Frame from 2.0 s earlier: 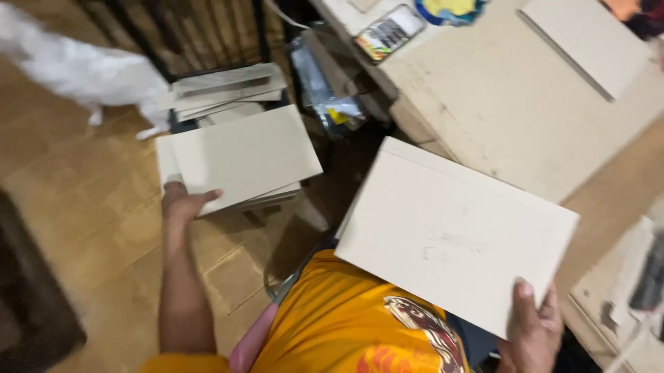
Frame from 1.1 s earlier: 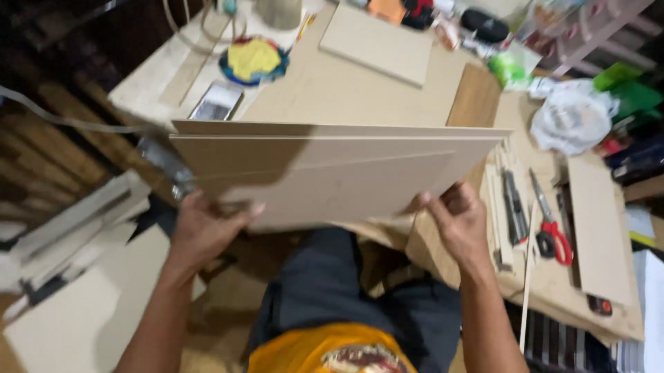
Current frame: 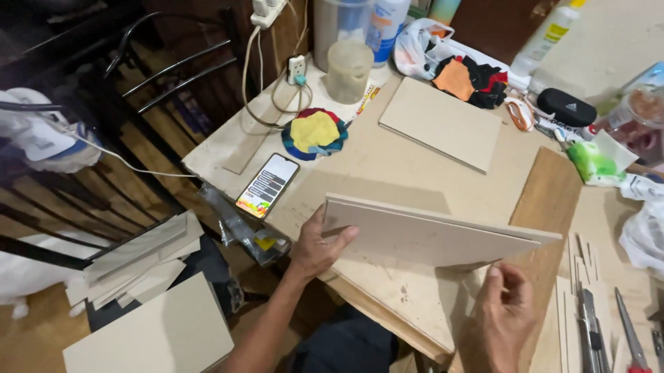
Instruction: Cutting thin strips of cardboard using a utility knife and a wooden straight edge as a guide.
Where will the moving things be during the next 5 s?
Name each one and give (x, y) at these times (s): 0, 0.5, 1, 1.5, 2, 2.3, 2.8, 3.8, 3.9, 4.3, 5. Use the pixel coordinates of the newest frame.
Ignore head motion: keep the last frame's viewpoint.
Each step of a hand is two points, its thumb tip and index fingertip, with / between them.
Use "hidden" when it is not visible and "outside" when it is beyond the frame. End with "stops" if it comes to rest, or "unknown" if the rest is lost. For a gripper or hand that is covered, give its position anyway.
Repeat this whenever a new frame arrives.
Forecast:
cardboard sheets marked SAMPLE E-4: (427, 234) (433, 232) (432, 223) (418, 230) (472, 214) (487, 202) (459, 195) (442, 232) (442, 232) (431, 216) (430, 215)
left hand: (355, 230)/(334, 201) (356, 229)/(328, 204) (370, 216)/(361, 189) (370, 212)/(361, 177) (398, 206)/(400, 195) (392, 222)/(390, 215) (397, 220)/(389, 213) (360, 224)/(357, 200) (366, 218)/(363, 195) (365, 202)/(364, 174) (351, 205)/(347, 181)
right hand: (496, 272)/(489, 266) (493, 267)/(506, 263) (486, 260)/(494, 251) (475, 272)/(476, 264) (548, 254)/(565, 245) (480, 272)/(486, 285) (467, 257)/(477, 279) (503, 286)/(514, 269) (495, 292)/(502, 279) (483, 259)/(492, 245) (488, 264)/(495, 259)

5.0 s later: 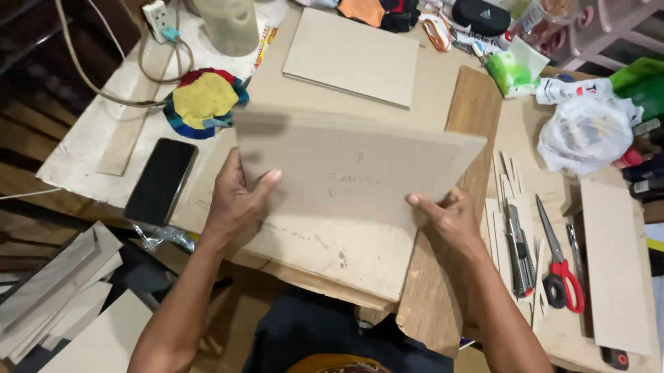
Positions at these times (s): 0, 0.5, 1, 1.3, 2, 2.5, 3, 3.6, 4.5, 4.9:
cardboard sheets marked SAMPLE E-4: (353, 171) (366, 197) (388, 204) (409, 222) (413, 234) (419, 215) (405, 172) (391, 160) (389, 218) (386, 222)
left hand: (264, 180)/(253, 154) (300, 201)/(289, 166) (308, 207)/(287, 156) (320, 239)/(293, 179) (316, 251)/(300, 199) (303, 234)/(301, 211) (315, 210)/(313, 210) (321, 207)/(293, 207) (303, 194)/(283, 161) (310, 192)/(291, 162)
right hand: (418, 207)/(425, 200) (432, 217)/(433, 204) (453, 230)/(450, 204) (478, 243)/(473, 220) (482, 255)/(482, 238) (508, 235)/(530, 248) (467, 169)/(477, 164) (455, 162)/(473, 145) (460, 229)/(456, 211) (455, 236)/(453, 221)

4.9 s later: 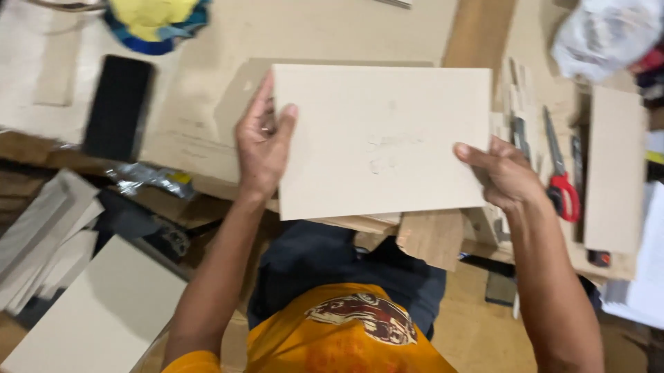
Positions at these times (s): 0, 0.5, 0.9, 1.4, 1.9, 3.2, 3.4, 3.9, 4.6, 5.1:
cardboard sheets marked SAMPLE E-4: (383, 141) (371, 149) (361, 140) (392, 147) (385, 130) (328, 92) (332, 97) (330, 95) (338, 102) (389, 127)
left hand: (294, 109)/(268, 73) (283, 108)/(262, 75) (272, 103)/(247, 71) (288, 139)/(254, 97) (270, 108)/(270, 59) (232, 83)/(203, 32) (246, 110)/(217, 82) (240, 112)/(223, 88) (267, 116)/(222, 62) (307, 159)/(247, 104)
right hand: (457, 151)/(455, 136) (454, 152)/(455, 141) (444, 153)/(446, 141) (456, 163)/(458, 142) (457, 151)/(450, 126) (394, 127)/(406, 108) (397, 127)/(401, 114) (399, 129)/(401, 114) (415, 132)/(426, 118) (455, 161)/(456, 137)

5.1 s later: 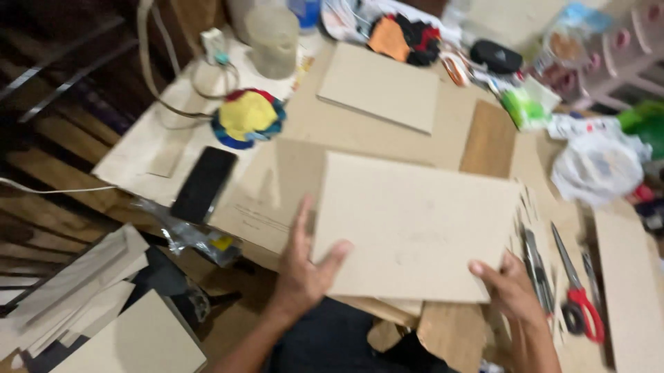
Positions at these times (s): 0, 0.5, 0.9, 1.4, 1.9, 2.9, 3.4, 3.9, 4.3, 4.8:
cardboard sheets marked SAMPLE E-4: (415, 228) (432, 241) (421, 225) (396, 212) (390, 206) (418, 259) (422, 242) (424, 242) (425, 241) (433, 235)
left hand: (348, 246)/(306, 197) (363, 265)/(333, 216) (342, 229)/(326, 192) (317, 203)/(305, 165) (312, 203)/(294, 163) (422, 189)/(426, 179) (438, 181)/(439, 177) (433, 178)/(439, 171) stops
right hand: (473, 266)/(473, 244) (488, 275)/(487, 250) (489, 261)/(491, 241) (465, 247)/(473, 234) (465, 250)/(465, 231) unknown

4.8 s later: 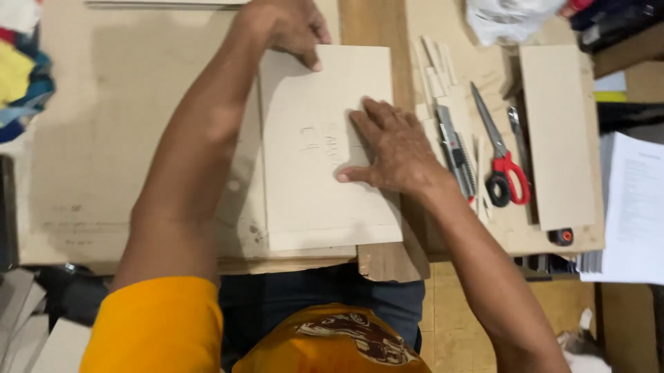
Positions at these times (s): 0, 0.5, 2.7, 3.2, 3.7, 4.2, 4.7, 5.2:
utility knife: (455, 153) (455, 153) (455, 153) (455, 153) (455, 153) (455, 153) (464, 140) (450, 146)
left hand: (316, 68)/(323, 50) (321, 61)/(328, 43) outside (9, 273)/(12, 277) (220, 177)/(208, 142) (348, 160)/(358, 86) (353, 153)/(357, 78) (358, 166)/(355, 77)

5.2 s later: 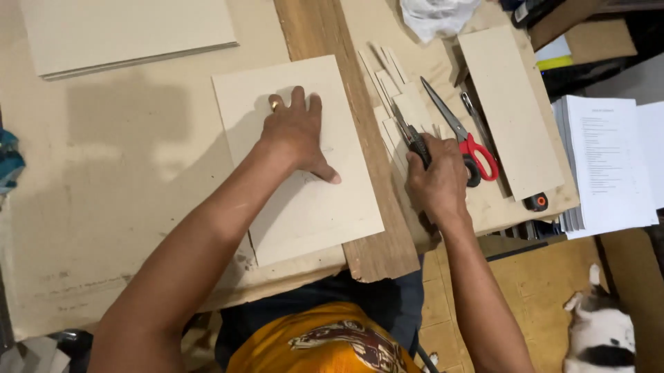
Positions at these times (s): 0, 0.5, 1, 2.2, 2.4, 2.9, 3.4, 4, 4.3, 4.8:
utility knife: (413, 140) (409, 176) (368, 116) (341, 71) (342, 71) (360, 146) (375, 215) (377, 236) (376, 247) (394, 261)
left hand: (331, 176)/(311, 95) (339, 180)/(320, 83) (333, 176)/(320, 89) (336, 179)/(321, 89) (336, 178)/(321, 88) (336, 184)/(320, 90) (345, 183)/(323, 83) stops
right hand: (411, 152)/(424, 130) (407, 194)/(415, 170) (364, 121)/(366, 96) (344, 81)/(344, 60) (347, 84)/(346, 63) (366, 166)/(369, 143) (381, 255)/(386, 217) (386, 283)/(392, 238) (387, 298)/(393, 252) (404, 296)/(409, 259)

